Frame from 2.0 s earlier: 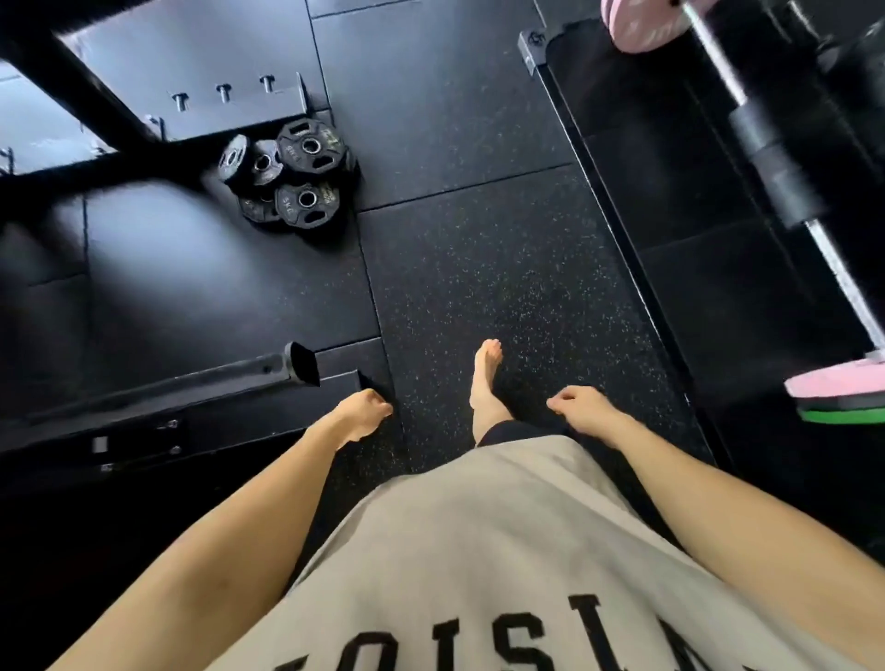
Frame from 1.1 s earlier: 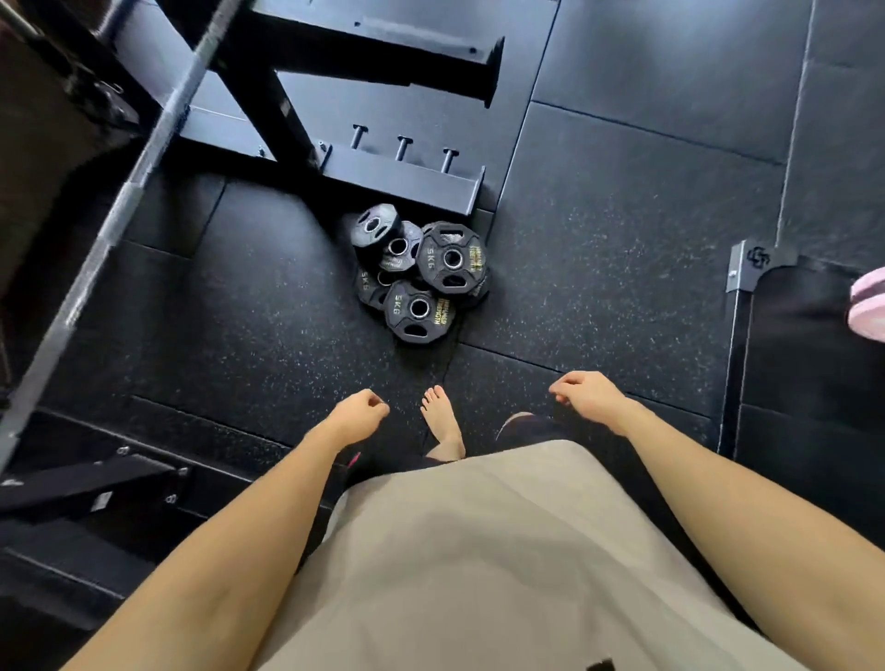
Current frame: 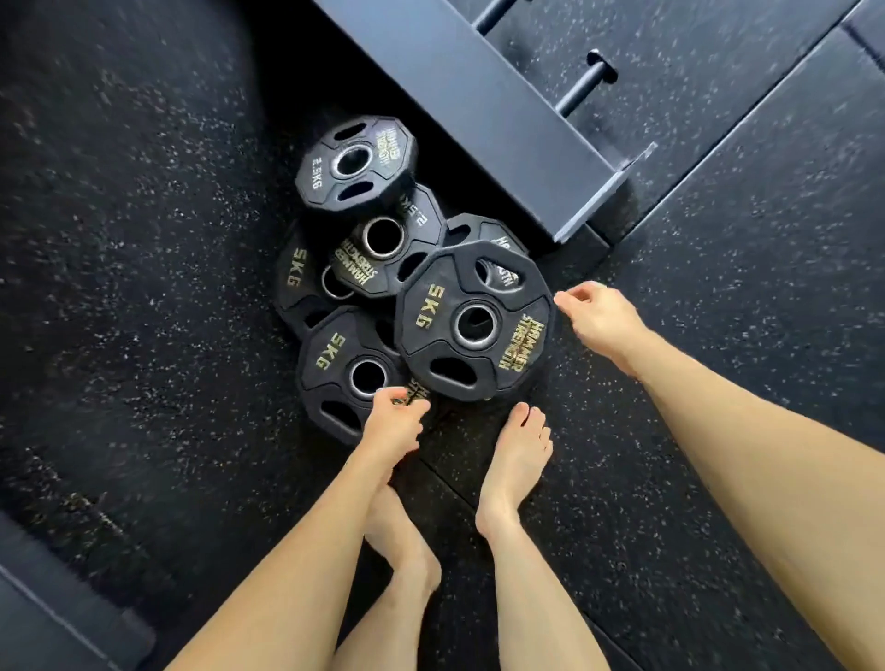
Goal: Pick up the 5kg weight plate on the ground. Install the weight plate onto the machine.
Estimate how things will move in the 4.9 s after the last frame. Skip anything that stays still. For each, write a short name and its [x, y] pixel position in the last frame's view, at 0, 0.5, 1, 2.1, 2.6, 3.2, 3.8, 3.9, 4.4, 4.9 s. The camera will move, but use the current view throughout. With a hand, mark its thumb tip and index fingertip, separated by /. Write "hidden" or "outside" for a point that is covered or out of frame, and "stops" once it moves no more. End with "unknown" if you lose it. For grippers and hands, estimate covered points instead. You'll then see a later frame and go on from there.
black 5kg Hammer Strength weight plate: [476, 324] [475, 323] [450, 373] hidden hidden hidden hidden hidden hidden hidden
left hand: [428, 401]/[409, 394] [437, 363]/[406, 359] [360, 413]/[340, 387] unknown
right hand: [554, 290]/[562, 299] [517, 274]/[533, 273] [538, 341]/[546, 335] unknown

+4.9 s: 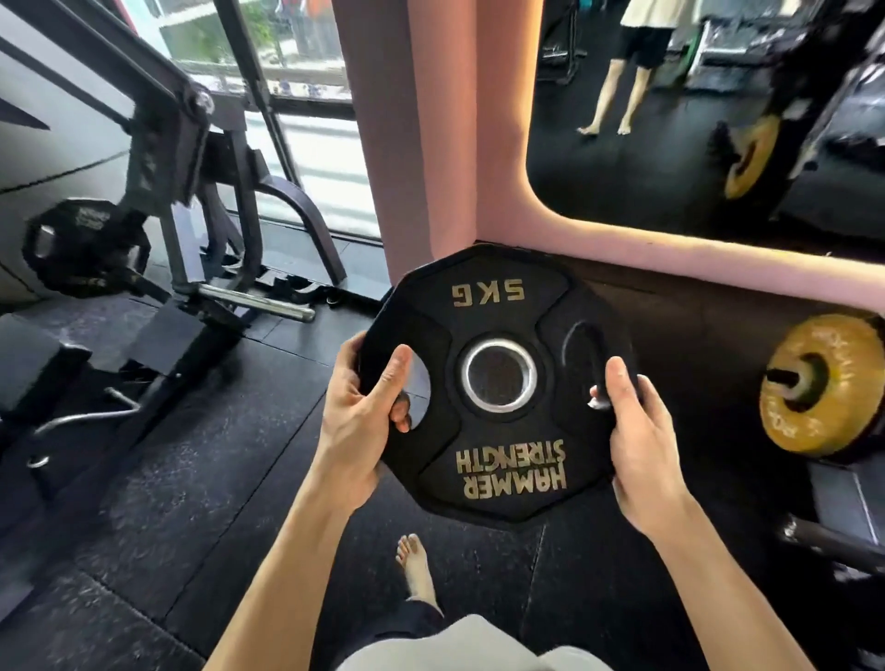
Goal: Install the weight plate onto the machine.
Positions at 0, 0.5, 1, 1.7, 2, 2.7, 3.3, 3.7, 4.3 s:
black 5kg Hammer Strength weight plate: [498, 378] [487, 175] [561, 101] [684, 55] [765, 42] outside outside outside outside
left hand: [409, 350]/[399, 336] [443, 141]/[442, 144] [527, 92]/[527, 80] [678, 39]/[688, 28] [769, 23]/[783, 4] outside outside outside outside
right hand: [613, 363]/[587, 392] [547, 167]/[538, 183] [599, 100]/[601, 113] [704, 85]/[711, 74] [771, 79]/[779, 81] outside outside outside outside

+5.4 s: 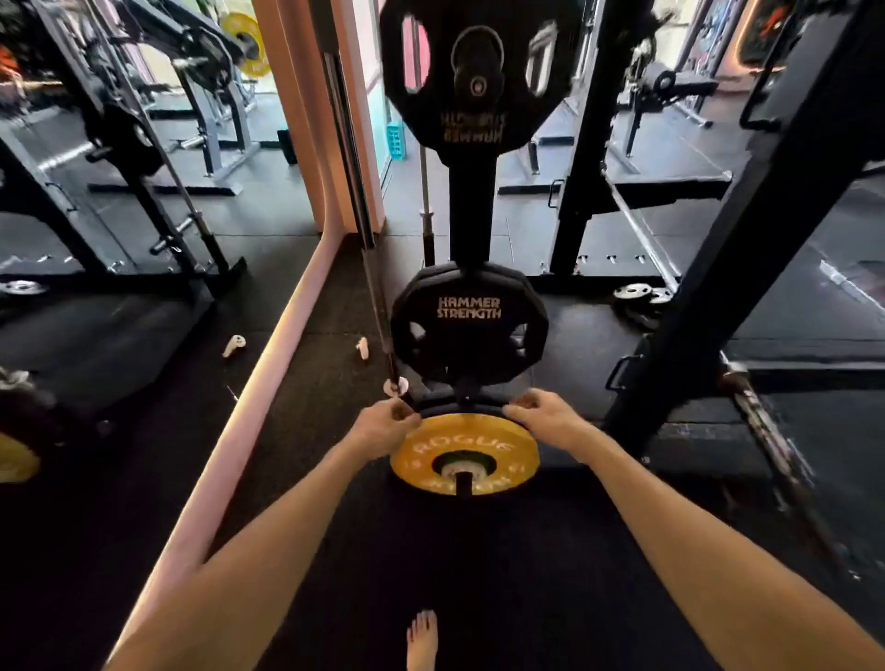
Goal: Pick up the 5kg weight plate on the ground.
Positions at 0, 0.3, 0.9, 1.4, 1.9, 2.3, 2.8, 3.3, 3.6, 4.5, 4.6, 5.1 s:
left hand: [420, 419]/[413, 423] [413, 592]/[405, 593] outside outside outside outside outside outside outside outside/[883, 296] [868, 275]/[860, 283] [763, 309]/[756, 316]
right hand: [502, 406]/[509, 410] [509, 579]/[515, 582] outside outside unknown

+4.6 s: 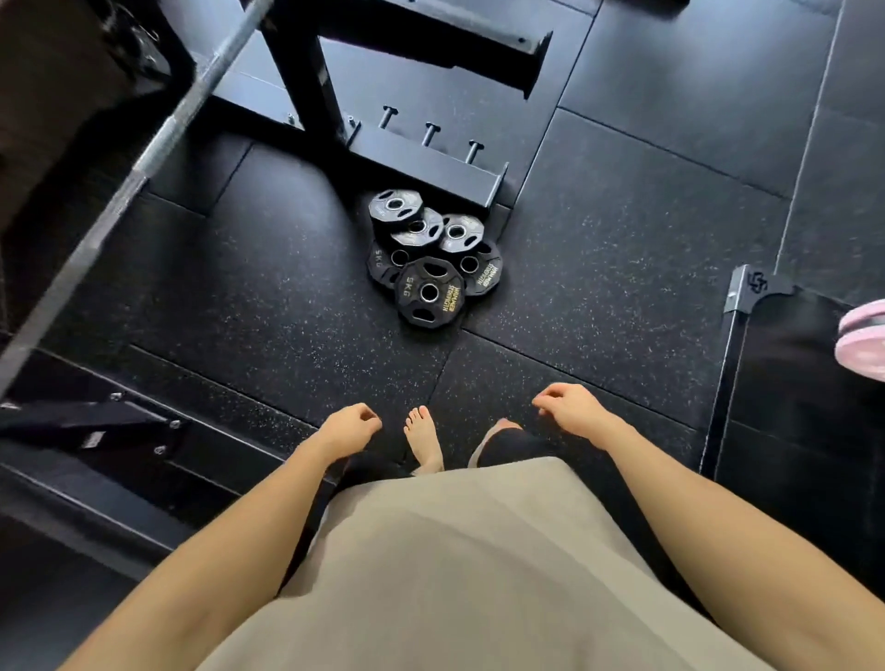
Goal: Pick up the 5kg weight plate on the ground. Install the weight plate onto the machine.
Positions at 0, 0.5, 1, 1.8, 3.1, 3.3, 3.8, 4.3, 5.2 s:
black 5kg Hammer Strength weight plate: [430, 292] [430, 292] [430, 292] [426, 284] [351, 163] [366, 307] outside outside hidden
left hand: [379, 419]/[376, 421] [395, 344]/[386, 347] [418, 318]/[411, 325] [402, 301]/[390, 304] [259, 274]/[285, 267] [314, 489]/[340, 453] outside unknown
right hand: [537, 399]/[536, 408] [496, 246]/[498, 255] [448, 256]/[456, 257] [451, 264]/[456, 263] [365, 46]/[392, 81] [335, 161]/[357, 202] outside outside unknown

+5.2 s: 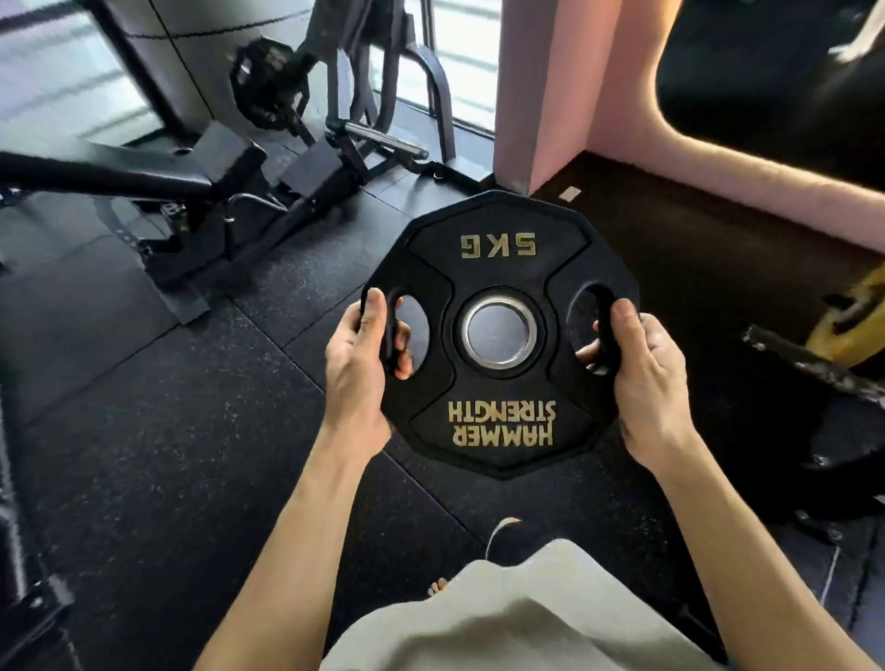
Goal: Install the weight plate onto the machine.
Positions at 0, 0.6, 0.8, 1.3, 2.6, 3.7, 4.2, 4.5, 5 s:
black 5kg Hammer Strength weight plate: [498, 333] [529, 108] [544, 77] [583, 9] outside outside outside outside outside
left hand: [377, 288]/[397, 312] [464, 71]/[474, 89] [488, 43]/[496, 59] outside outside outside outside outside outside
right hand: [623, 299]/[599, 333] [606, 92]/[590, 115] [614, 65]/[598, 84] outside/[625, 17] outside outside outside outside outside

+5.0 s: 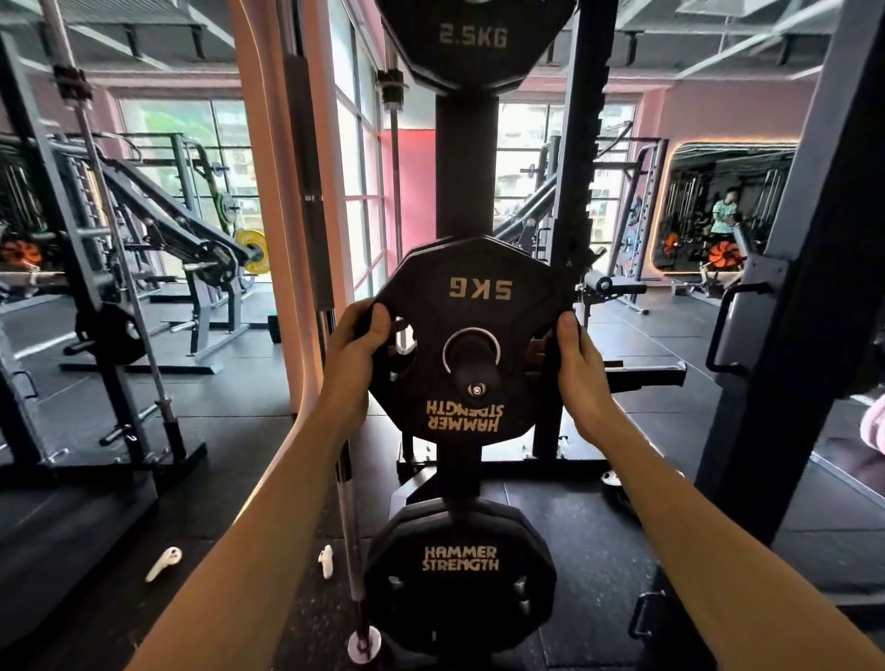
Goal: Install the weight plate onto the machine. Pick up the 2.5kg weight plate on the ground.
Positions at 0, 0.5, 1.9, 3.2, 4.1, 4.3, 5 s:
left hand: [385, 307]/[393, 305] [386, 302]/[394, 302] outside unknown
right hand: [564, 312]/[537, 327] [555, 307]/[538, 322] outside unknown

